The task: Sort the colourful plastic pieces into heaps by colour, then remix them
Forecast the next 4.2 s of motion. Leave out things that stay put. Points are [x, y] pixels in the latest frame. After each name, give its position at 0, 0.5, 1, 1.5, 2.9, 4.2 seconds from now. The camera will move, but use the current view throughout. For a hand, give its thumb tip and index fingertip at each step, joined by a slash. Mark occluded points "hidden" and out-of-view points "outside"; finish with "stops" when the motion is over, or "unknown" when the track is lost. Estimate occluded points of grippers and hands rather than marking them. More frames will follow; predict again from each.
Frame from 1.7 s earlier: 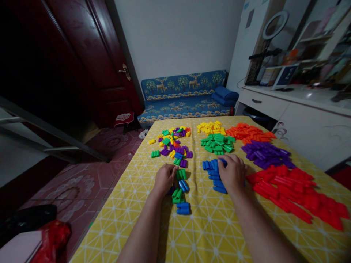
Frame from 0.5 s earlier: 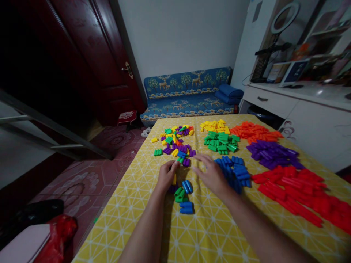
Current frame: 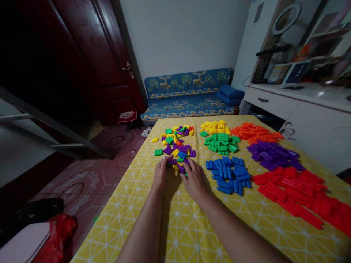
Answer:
yellow plastic piece: [175, 168] [181, 166] [184, 165] [181, 164] [193, 165] [224, 127]
left hand: [167, 156]/[174, 156] [179, 170]/[178, 157] [172, 160]/[170, 155] [183, 165]/[183, 159] [180, 162]/[180, 156] [193, 171]/[192, 164]
right hand: [183, 173]/[181, 163] [191, 165]/[188, 164] [194, 164]/[192, 165] [191, 164]/[188, 165] [190, 167]/[192, 162] [216, 128]/[220, 124]

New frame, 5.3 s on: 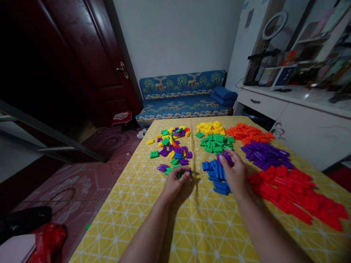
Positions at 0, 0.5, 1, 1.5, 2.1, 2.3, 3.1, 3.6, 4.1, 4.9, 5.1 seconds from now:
purple plastic piece: [225, 158] [273, 157] hidden hidden hidden hidden hidden hidden hidden hidden hidden
green plastic piece: [180, 175] [184, 176] [186, 172] [190, 173] [193, 174] [194, 175] [189, 179] [189, 179] [188, 180] [183, 185] [183, 180]
left hand: [191, 173]/[190, 170] [187, 185]/[191, 172] [188, 175]/[189, 168] [194, 176]/[193, 187] [196, 179]/[192, 187] [184, 170]/[185, 175] [176, 170]/[177, 165] [174, 168]/[172, 168] [173, 164]/[170, 164] [176, 162]/[177, 163] [173, 162]/[176, 161]
right hand: [221, 156]/[224, 150] [261, 154]/[276, 151] [261, 152]/[275, 146] [190, 177]/[189, 168] [196, 172]/[196, 169] [197, 171]/[197, 169] [191, 175]/[191, 173] [192, 176]/[191, 173] [191, 176]/[190, 173] [182, 188]/[180, 184] [184, 182]/[183, 180]

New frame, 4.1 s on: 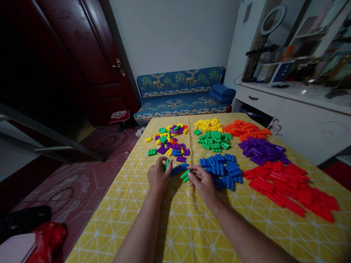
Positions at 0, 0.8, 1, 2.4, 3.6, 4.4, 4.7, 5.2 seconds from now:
green plastic piece: [185, 176] [181, 181] [180, 177] [221, 137] hidden hidden hidden hidden
green plastic piece: hidden [178, 190] [181, 186] [187, 194] stops
green plastic piece: [166, 164] [172, 164] [173, 164] [175, 165] [182, 174] [185, 171] [187, 168] [185, 171]
left hand: [171, 161]/[167, 161] [173, 159]/[174, 160] [170, 159]/[173, 158] [177, 169]/[176, 159] [180, 164]/[181, 157] [181, 164]/[185, 162] [172, 160]/[179, 157] [157, 156]/[165, 153]
right hand: [188, 173]/[187, 170] [179, 184]/[177, 181] [181, 179]/[180, 176] [219, 141]/[223, 134] [186, 176]/[177, 168] [185, 173]/[182, 167] [185, 170]/[185, 165] [185, 173]/[183, 168]

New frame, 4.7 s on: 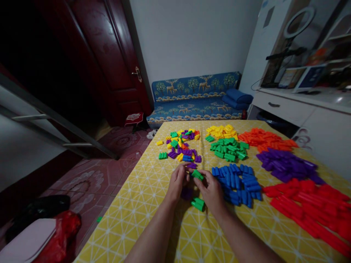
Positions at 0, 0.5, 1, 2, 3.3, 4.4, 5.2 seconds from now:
green plastic piece: [198, 175] [195, 179] [198, 179] [195, 186] [195, 186] [195, 186] hidden
heap of mixed-colour pieces: [182, 145] [182, 145] [182, 145] [180, 147] [180, 159] [183, 158] [179, 159]
left hand: [184, 165]/[191, 163] [169, 160]/[176, 158] [182, 166]/[184, 160] [200, 137]/[199, 134] [188, 140]/[187, 141] [181, 150]/[180, 148] [185, 188]/[190, 186]
right hand: [196, 177]/[197, 173] [196, 181]/[194, 175] [197, 176]/[197, 168] [199, 176]/[199, 167] [203, 175]/[204, 164] [203, 173]/[202, 165] [212, 170]/[206, 165]

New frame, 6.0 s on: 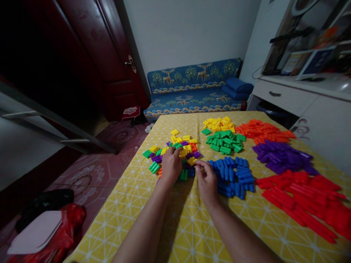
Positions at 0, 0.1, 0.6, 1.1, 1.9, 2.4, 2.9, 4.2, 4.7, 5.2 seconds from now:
yellow plastic piece: [191, 161] [191, 161] [193, 165] [213, 160] [216, 126] hidden hidden hidden hidden hidden
green plastic piece: [178, 147] [177, 148] [190, 157] [194, 165] [197, 166] [196, 165] [196, 167] hidden hidden hidden
green plastic piece: hidden hidden hidden hidden hidden hidden [177, 147] [178, 148] [177, 148] [181, 163]
left hand: [180, 157]/[184, 149] [183, 158]/[183, 149] [189, 171]/[194, 160] [197, 172]/[195, 167] [200, 173]/[200, 170] [197, 172]/[198, 168] [196, 176]/[199, 172] [180, 161]/[185, 153] [179, 158]/[184, 154] [182, 166]/[184, 170]
right hand: [198, 166]/[196, 163] [198, 166]/[196, 162] [193, 168]/[196, 161] [215, 163]/[215, 162] [214, 128]/[215, 122] [200, 134]/[204, 133] [201, 168]/[198, 163] [195, 179]/[194, 161] [197, 178]/[194, 164] [191, 180]/[187, 173]

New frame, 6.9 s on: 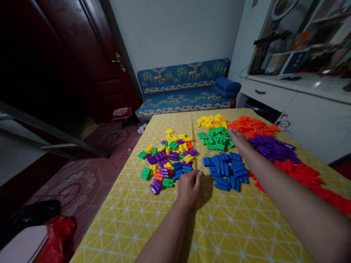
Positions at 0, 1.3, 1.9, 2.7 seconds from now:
blue plastic piece: [187, 168] [193, 165] [231, 159] [236, 155]
left hand: [201, 173]/[204, 180] [180, 171]/[182, 164] [187, 168]/[188, 164] [181, 170]/[182, 165]

